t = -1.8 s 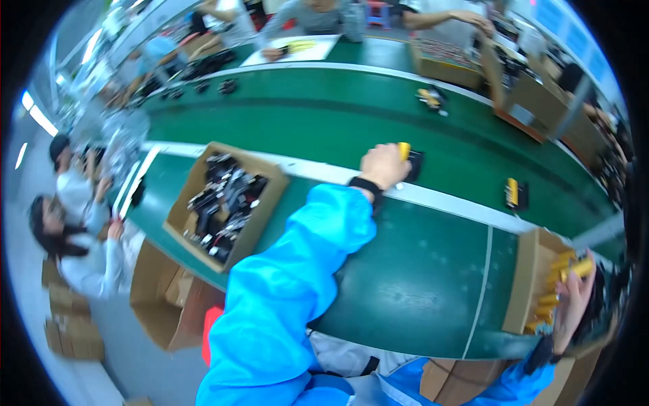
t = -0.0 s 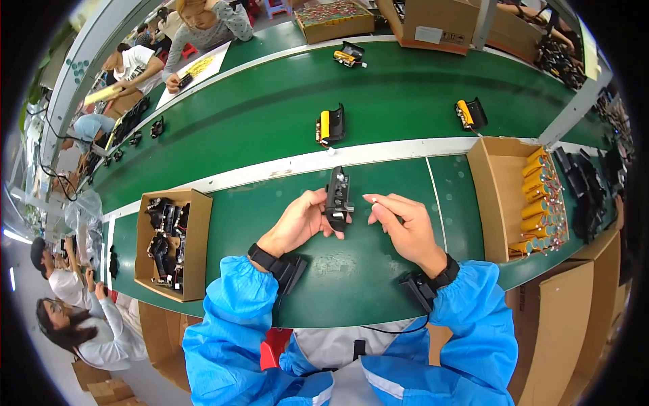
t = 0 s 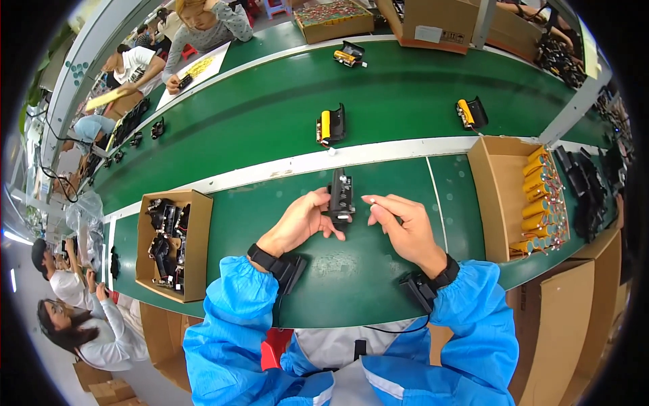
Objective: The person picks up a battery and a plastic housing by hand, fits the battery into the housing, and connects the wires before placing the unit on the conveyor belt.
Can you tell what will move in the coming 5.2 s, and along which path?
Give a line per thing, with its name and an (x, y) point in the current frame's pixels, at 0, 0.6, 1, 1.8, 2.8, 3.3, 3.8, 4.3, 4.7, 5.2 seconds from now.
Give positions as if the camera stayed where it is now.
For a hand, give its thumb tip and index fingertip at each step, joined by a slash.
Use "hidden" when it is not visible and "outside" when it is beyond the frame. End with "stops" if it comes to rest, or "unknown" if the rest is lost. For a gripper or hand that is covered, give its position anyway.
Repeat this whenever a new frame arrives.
black plastic housing: (341, 198) (348, 218) (353, 219) (338, 219) (334, 213) (330, 211) (327, 212) (327, 204) (315, 205) (313, 201)
yellow cylindrical battery: hidden (384, 228) (375, 235) (358, 247) (355, 251) (351, 244) (359, 196) (322, 205) (324, 211) (322, 204)
left hand: (324, 195)/(350, 197) (323, 203)/(326, 206) (359, 216)/(356, 213) (339, 235)/(328, 200) (332, 228)/(324, 207) (329, 226)/(316, 202) (331, 223)/(315, 202) (329, 224)/(317, 199) (313, 231)/(309, 202) (308, 232)/(311, 216)
right hand: (375, 208)/(365, 203) (361, 220)/(358, 216) (364, 221)/(364, 215) (345, 212)/(345, 209) (334, 212)/(336, 208) (342, 222)/(348, 210) (361, 211)/(356, 191) (321, 219)/(322, 202) (323, 226)/(319, 209) (322, 221)/(323, 202)

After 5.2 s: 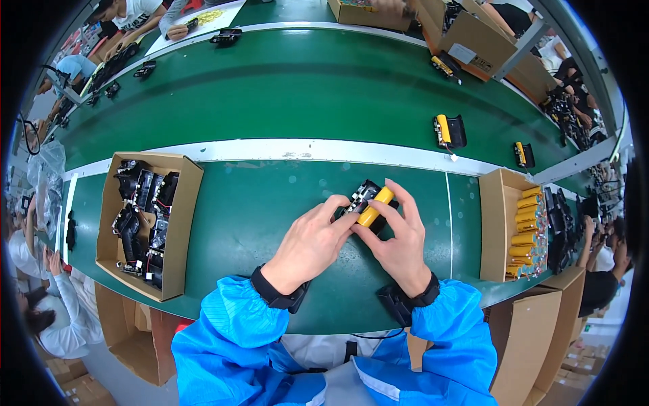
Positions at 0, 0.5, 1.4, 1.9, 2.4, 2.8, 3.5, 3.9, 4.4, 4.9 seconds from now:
black plastic housing: (366, 201) (364, 199) (359, 200) (365, 178) (331, 114) (340, 110) stops
yellow cylindrical battery: (375, 206) (369, 202) (362, 195) (356, 164) (319, 108) (329, 105) stops
black plastic housing: (226, 38) (226, 38) (226, 38) (226, 38) (226, 38) (226, 38) (226, 38) outside (363, 40) (357, 200)
yellow cylindrical battery: hidden hidden hidden hidden hidden (560, 222) (388, 240) (379, 241) (388, 222) (390, 236)
left hand: (346, 233)/(354, 217) (344, 229)/(351, 209) (347, 211)/(337, 194) (346, 184)/(332, 177) (319, 142)/(299, 112) (238, 256)/(220, 216) (270, 64)/(248, 43) (268, 50)/(257, 36) (316, 119)/(337, 94) (335, 207)/(351, 172)
right hand: (363, 223)/(371, 203) (352, 225)/(365, 193) (343, 225)/(362, 185) (502, 238)/(512, 226) (534, 234)/(536, 233) (580, 226)/(574, 219) (386, 203)/(375, 207) (375, 208)/(366, 211) (394, 185)/(389, 187) (388, 195)/(384, 200)

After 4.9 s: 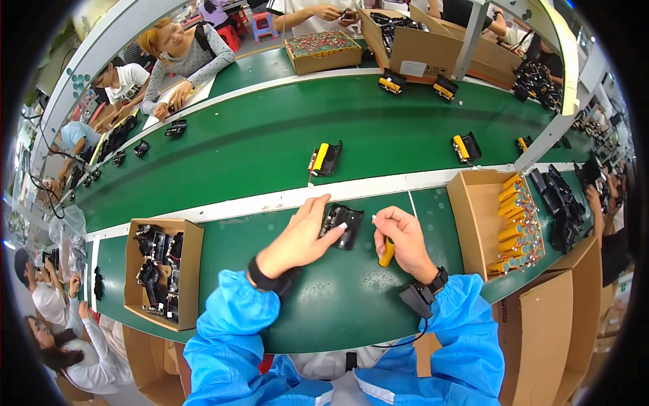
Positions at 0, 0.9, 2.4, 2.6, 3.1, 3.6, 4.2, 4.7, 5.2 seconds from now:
yellow cylindrical battery: (387, 252) (378, 244) (369, 258) (370, 256) (371, 256) (369, 255) (371, 254) (373, 247) (374, 224)
left hand: (337, 237)/(344, 206) (343, 238)/(338, 203) (347, 239)/(340, 207) (346, 241)/(341, 211) (346, 241)/(341, 216) (347, 242)/(341, 217) (350, 239)/(341, 219) (347, 241)/(338, 215) (349, 244)/(337, 219)
right hand: (378, 218)/(376, 223) (383, 230)/(377, 226) (351, 222)/(352, 220) (352, 222)/(352, 220) (347, 223)/(347, 223) (346, 221)/(347, 224) (350, 224)/(351, 218) (373, 260)/(376, 240) (365, 240)/(372, 221)

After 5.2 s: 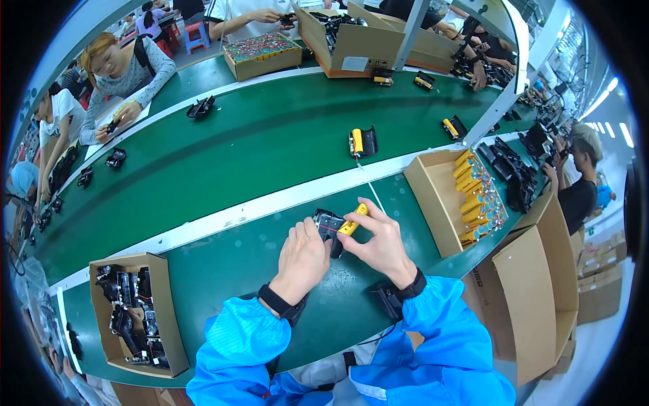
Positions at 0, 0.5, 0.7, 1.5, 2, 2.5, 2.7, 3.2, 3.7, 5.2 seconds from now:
black plastic housing: (329, 230) (316, 231) (318, 226) (347, 211) (391, 210) (367, 218) (319, 176) (325, 148) stops
yellow cylindrical battery: (353, 220) (323, 231) (324, 228) (348, 213) (390, 203) (356, 205) (307, 167) (314, 149) stops
black plastic housing: (201, 108) (201, 108) (201, 108) (201, 108) (201, 108) (201, 108) (201, 108) (201, 108) (248, 68) (355, 248)
yellow cylindrical battery: hidden hidden hidden hidden hidden hidden hidden (425, 232) (358, 242) hidden
left hand: (327, 245)/(310, 223) (312, 252)/(311, 221) (308, 250)/(316, 226) (312, 236)/(302, 213) (317, 232)/(305, 224) (327, 228)/(307, 227) (308, 182)/(292, 186) (261, 135)/(251, 133) (243, 115)/(239, 106) (317, 225)/(291, 222)
right hand: (344, 237)/(347, 218) (321, 246)/(321, 228) (319, 243)/(320, 225) (312, 245)/(320, 211) (329, 245)/(331, 213) (473, 178)/(474, 174) (486, 171)/(485, 173) (470, 185)/(457, 182) (360, 199)/(352, 203) (322, 226)/(321, 226)

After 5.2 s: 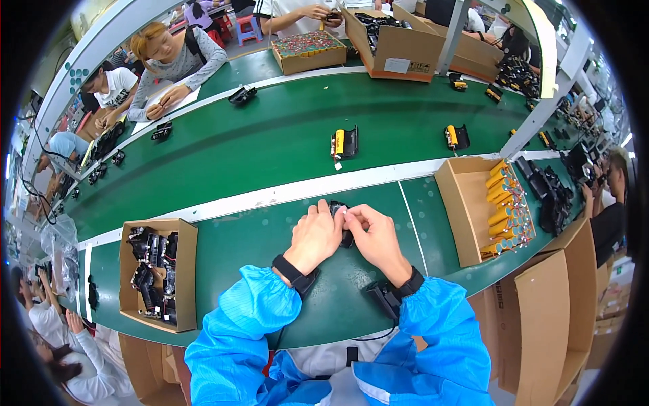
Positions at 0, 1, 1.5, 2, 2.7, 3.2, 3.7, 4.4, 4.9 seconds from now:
black plastic housing: (342, 221) (315, 219) (313, 217) (315, 207) (321, 222) (313, 216) (299, 214) (302, 205) (293, 206)
yellow cylindrical battery: hidden hidden hidden (374, 239) (362, 222) (340, 216) (325, 219) (319, 211) (306, 211)
left hand: (343, 214)/(321, 209) (335, 235)/(325, 204) (331, 234)/(322, 207) (327, 234)/(323, 210) (330, 234)/(320, 213) (329, 234)/(318, 210) (305, 244)/(313, 211) (294, 232)/(307, 220) (300, 219)/(302, 206)
right hand: (348, 216)/(347, 216) (340, 219)/(340, 214) (336, 220)/(335, 215) (331, 217)/(329, 213) (363, 235)/(363, 216) (331, 234)/(337, 213) (317, 235)/(319, 217) (310, 229)/(319, 207) (306, 230)/(319, 192)

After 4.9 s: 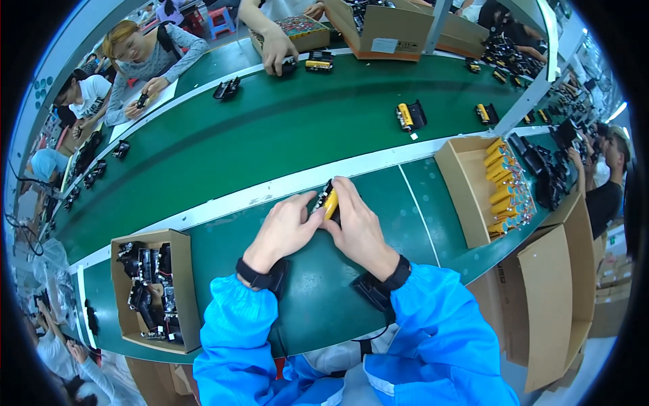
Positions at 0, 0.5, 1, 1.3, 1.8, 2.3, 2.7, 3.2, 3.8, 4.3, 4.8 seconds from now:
black plastic housing: (328, 201) (333, 197) (369, 195) (371, 203) (308, 145) (313, 128) stops
yellow cylindrical battery: (330, 204) (333, 196) (365, 189) (360, 191) (298, 141) (304, 124) stops
black plastic housing: (227, 88) (227, 88) (227, 88) (227, 88) (227, 88) (227, 88) (253, 74) (265, 94) (285, 195) (285, 202) (284, 196)
yellow cylindrical battery: hidden hidden hidden hidden hidden hidden (463, 226) (377, 224) (370, 226) (363, 229) (319, 238)
left hand: (315, 212)/(314, 198) (329, 209)/(315, 206) (323, 213)/(309, 202) (330, 211)/(311, 202) (292, 135)/(281, 147) (260, 111)/(255, 110) (263, 95)/(255, 88) (264, 126)/(260, 118) (284, 223)/(281, 213) (297, 217)/(269, 203) (296, 216)/(282, 191)
right hand: (323, 223)/(336, 181) (324, 223)/(335, 184) (327, 222)/(334, 191) (479, 202)/(487, 188) (499, 219)/(502, 218) (520, 201)/(519, 207) (514, 181)/(504, 194) (375, 187)/(371, 195) (363, 189)/(359, 195) (352, 193)/(347, 201) (299, 196)/(297, 203)

